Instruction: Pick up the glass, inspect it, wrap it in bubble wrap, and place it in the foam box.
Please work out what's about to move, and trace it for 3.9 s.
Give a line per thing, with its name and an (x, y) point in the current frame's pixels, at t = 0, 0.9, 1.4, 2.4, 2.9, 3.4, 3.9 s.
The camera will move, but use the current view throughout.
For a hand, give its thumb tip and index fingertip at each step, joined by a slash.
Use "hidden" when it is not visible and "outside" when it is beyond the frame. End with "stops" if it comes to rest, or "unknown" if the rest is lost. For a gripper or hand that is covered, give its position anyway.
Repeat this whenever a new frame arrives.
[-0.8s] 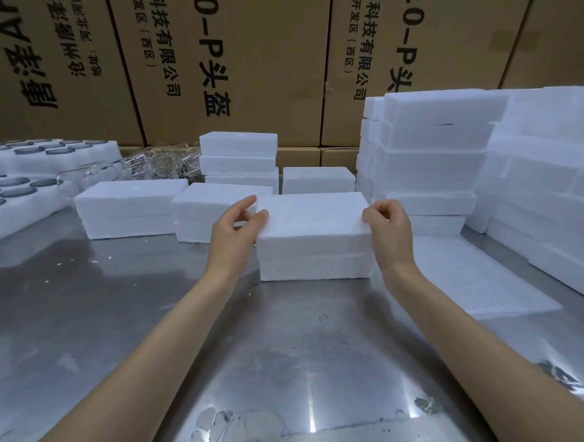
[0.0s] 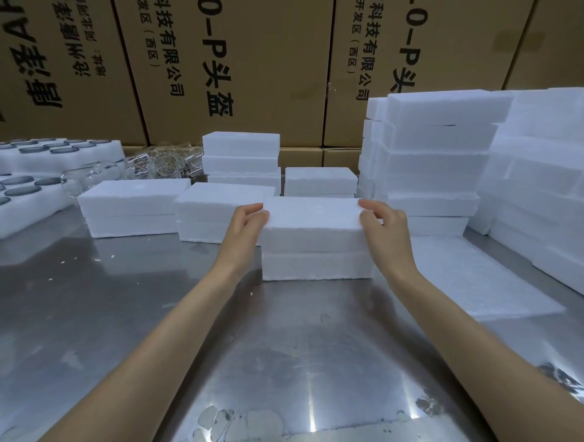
white foam box with lid: (316, 239) (320, 244) (321, 243) (326, 203) (258, 147) (225, 172) (224, 172)
left hand: (264, 210)/(265, 203) (271, 222)/(282, 208) (271, 223)/(277, 223) (251, 181)/(274, 195) (186, 128)/(229, 146) (174, 160)/(188, 171) (185, 161)/(165, 169)
right hand: (368, 210)/(358, 196) (366, 215)/(357, 203) (358, 214)/(353, 203) (392, 172)/(380, 184) (320, 127)/(301, 141) (281, 168)/(263, 173) (279, 167)/(274, 162)

